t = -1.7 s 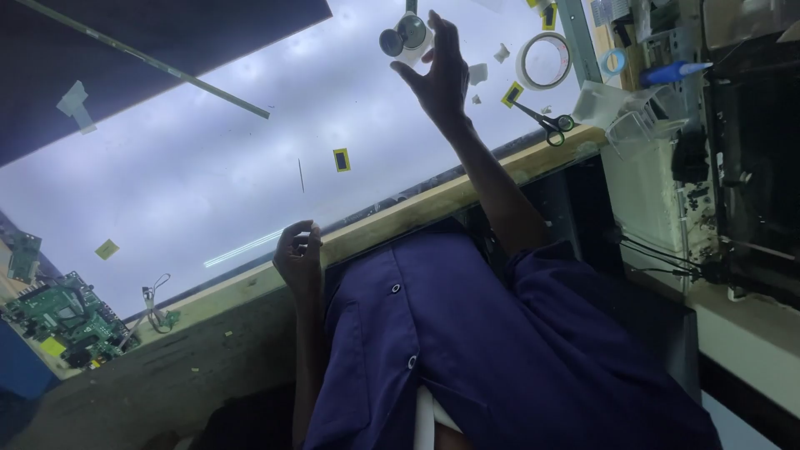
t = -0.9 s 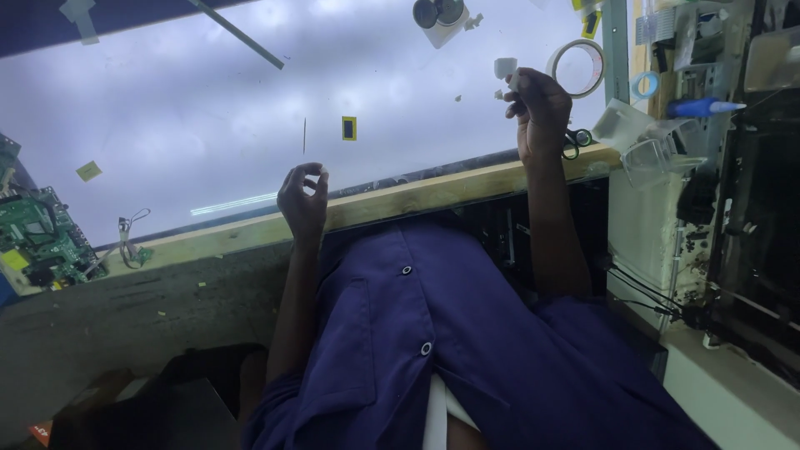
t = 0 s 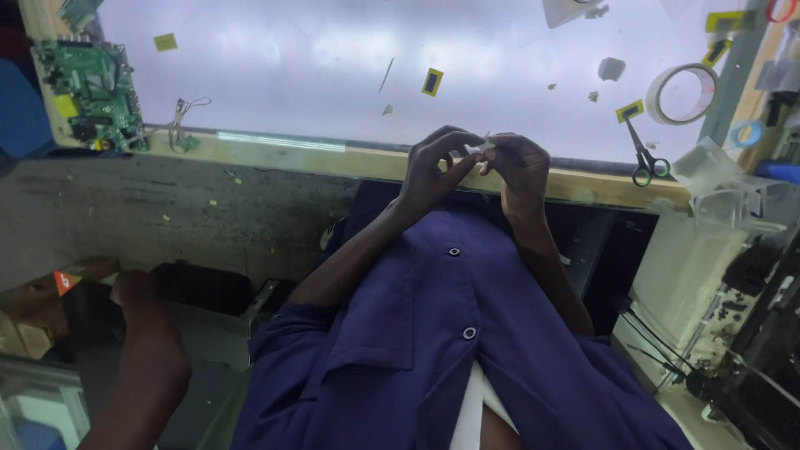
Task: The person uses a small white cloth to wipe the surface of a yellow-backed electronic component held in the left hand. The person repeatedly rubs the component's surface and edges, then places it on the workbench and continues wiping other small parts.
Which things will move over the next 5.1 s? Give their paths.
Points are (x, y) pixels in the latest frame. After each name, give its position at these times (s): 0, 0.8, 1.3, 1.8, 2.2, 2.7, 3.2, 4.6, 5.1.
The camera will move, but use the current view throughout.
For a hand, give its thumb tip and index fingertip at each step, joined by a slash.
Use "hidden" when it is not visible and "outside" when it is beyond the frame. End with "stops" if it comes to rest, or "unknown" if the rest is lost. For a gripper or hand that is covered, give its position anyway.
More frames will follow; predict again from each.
small white cloth: (485, 148) (457, 185) (464, 171) (462, 169) (583, 20) outside outside outside outside
yellow-backed electronic component: (432, 82) (432, 82) (432, 82) (432, 82) (432, 82) (432, 82) (432, 82) (466, 33) (468, 52)
left hand: (482, 156)/(482, 140) (455, 183)/(452, 175) (459, 177)/(458, 165) (463, 171)/(460, 163) (451, 151)/(459, 150) (410, 148)/(420, 148) (424, 91)/(434, 52) (450, 16)/(444, 14) (447, 20)/(460, 13)
right hand: (486, 152)/(490, 141) (457, 184)/(458, 173) (466, 172)/(470, 165) (469, 169)/(467, 163) (588, 23)/(584, 31) outside outside outside outside

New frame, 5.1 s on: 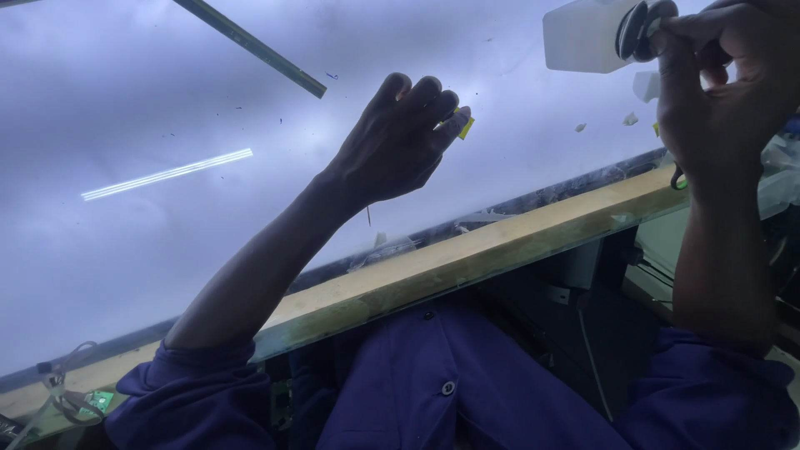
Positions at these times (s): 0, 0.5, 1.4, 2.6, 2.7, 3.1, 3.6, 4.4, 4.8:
small white cloth: (655, 26) (477, 136) (447, 114) (681, 73) (667, 31) (654, 30) (656, 26) (443, 133) (430, 132)
yellow-backed electronic component: (461, 126) (447, 106) hidden (446, 120) (447, 119) (455, 121) (445, 114) (447, 120) (447, 111)
left hand: (444, 123)/(464, 109) (463, 129)/(456, 112) (438, 97)/(450, 88) (435, 116)/(442, 98) (437, 106)/(442, 103) (448, 117)/(451, 132) (425, 117)/(447, 127) (443, 106)/(448, 111) (436, 100)/(429, 115)
right hand: (661, 26)/(671, 45) (480, 136)/(484, 142) (445, 108)/(451, 126) (686, 80)/(682, 87) (679, 30)/(672, 39) (665, 28)/(668, 47) (661, 25)/(671, 42) (449, 131)/(451, 145) (436, 129)/(438, 142)

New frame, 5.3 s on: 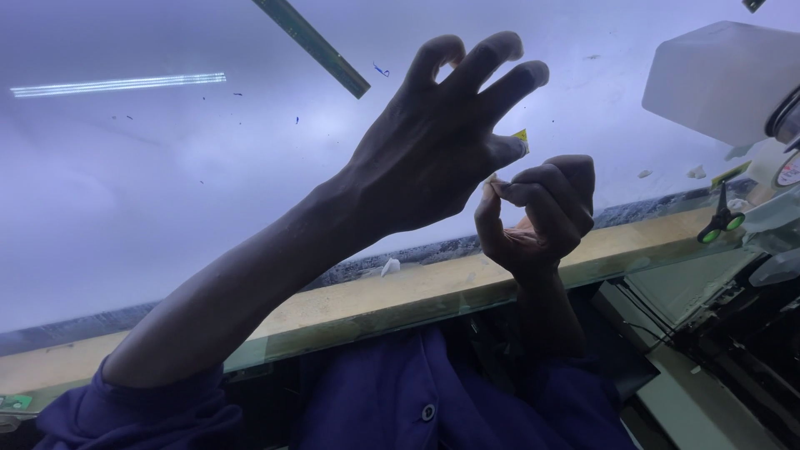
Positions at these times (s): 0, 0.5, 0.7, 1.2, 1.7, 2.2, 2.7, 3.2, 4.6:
small white cloth: (491, 181) (488, 180) (496, 178) (499, 179) (498, 173) (499, 175) (497, 184) (493, 177) (511, 171)
left hand: (515, 140)/(498, 148) (511, 138)/(499, 149) (515, 132)/(499, 148) (512, 135)/(516, 147) (520, 136)/(515, 150) (516, 136)/(517, 149) (516, 133)/(517, 149) (527, 134)/(507, 152) (517, 136)/(528, 149)
right hand: (501, 182)/(499, 197) (494, 173)/(494, 186) (510, 174)/(502, 189) (509, 173)/(506, 197) (507, 166)/(502, 183) (510, 171)/(506, 184) (506, 178)/(506, 203) (501, 171)/(499, 187) (521, 170)/(518, 181)

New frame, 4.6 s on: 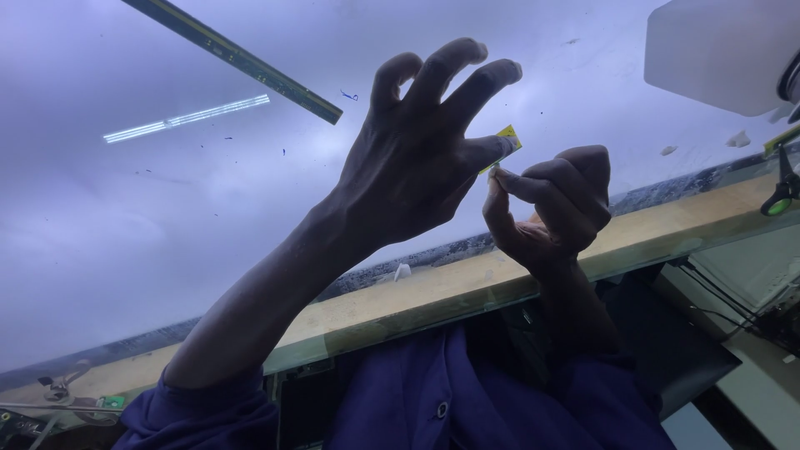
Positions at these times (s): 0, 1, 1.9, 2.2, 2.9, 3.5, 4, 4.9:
small white cloth: (494, 171) (488, 169) (496, 167) (497, 167) (494, 165) (495, 164) (509, 169) outside
yellow-backed electronic component: (502, 144) (503, 143) (500, 146) (502, 146) (503, 146) (504, 146) (505, 148) (504, 168)
left hand: (487, 139)/(505, 149) (494, 140)/(502, 151) (489, 141)/(504, 149) (490, 140)/(505, 149) (493, 140)/(502, 150) (492, 141)/(494, 152) (478, 147)/(484, 157) (506, 165)/(490, 169)
right hand: (505, 170)/(501, 182) (498, 165)/(493, 175) (506, 168)/(502, 180) (505, 167)/(501, 179) (503, 161)/(503, 174) (503, 162)/(504, 173) (518, 168)/(517, 187) outside

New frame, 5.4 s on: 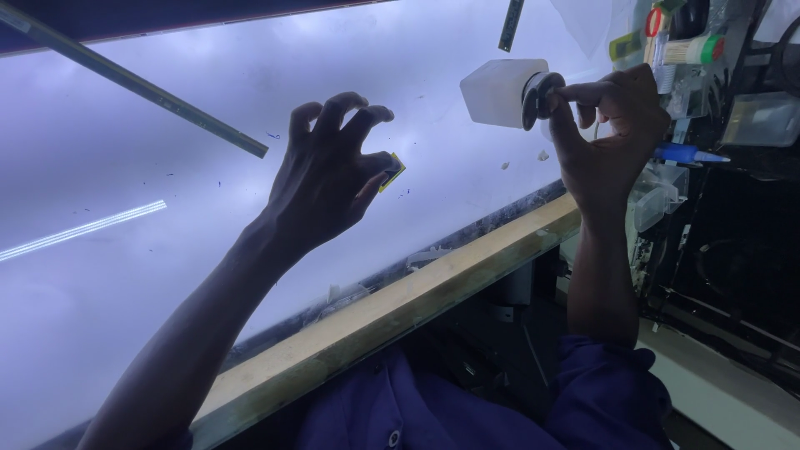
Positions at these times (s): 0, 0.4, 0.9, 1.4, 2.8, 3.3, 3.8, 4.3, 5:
small white cloth: (552, 94) (561, 131) (390, 172) (390, 175) (397, 169) (399, 171) (397, 165) (404, 176) (401, 168)
left hand: (391, 169)/(380, 172) (384, 165)/(381, 169) (379, 160)/(377, 167) (374, 156)/(372, 165) (376, 154)/(377, 160) (381, 156)/(375, 165) stops
right hand: (549, 95)/(559, 104) (567, 134)/(570, 143) (390, 170)/(398, 186) (396, 176)/(398, 186) (402, 167)/(405, 178) (406, 171)/(410, 183) (400, 164)/(404, 173) (411, 173)/(415, 186) (408, 167)/(410, 178)

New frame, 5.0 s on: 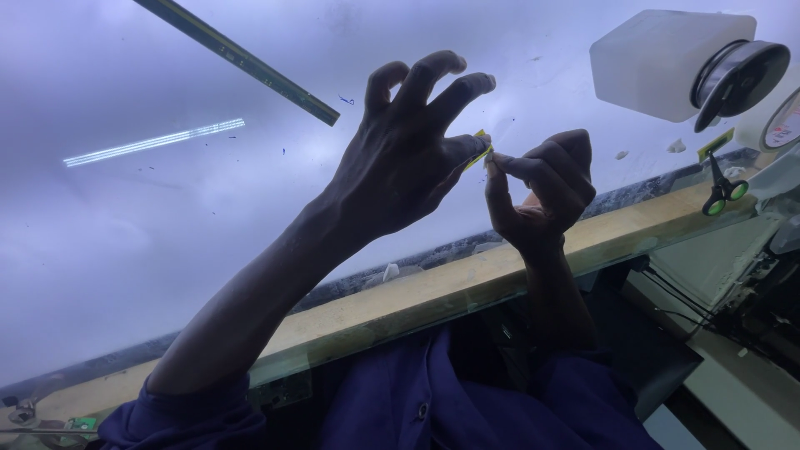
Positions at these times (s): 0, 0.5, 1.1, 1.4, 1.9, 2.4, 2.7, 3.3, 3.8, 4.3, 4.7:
small white cloth: (490, 155) (486, 163) (488, 165) (485, 165) (480, 163) (473, 163) (473, 163) (473, 168) (473, 165) (471, 162) (472, 180)
right hand: (499, 155)/(498, 170) (494, 161)/(496, 177) (495, 164)/(498, 181) (494, 164)/(496, 179) (489, 163)/(489, 175) (480, 158)/(480, 170) (480, 161)/(480, 173) (483, 166)/(484, 180) (483, 163)/(481, 175) (479, 162)/(479, 170) (482, 176)/(484, 194)

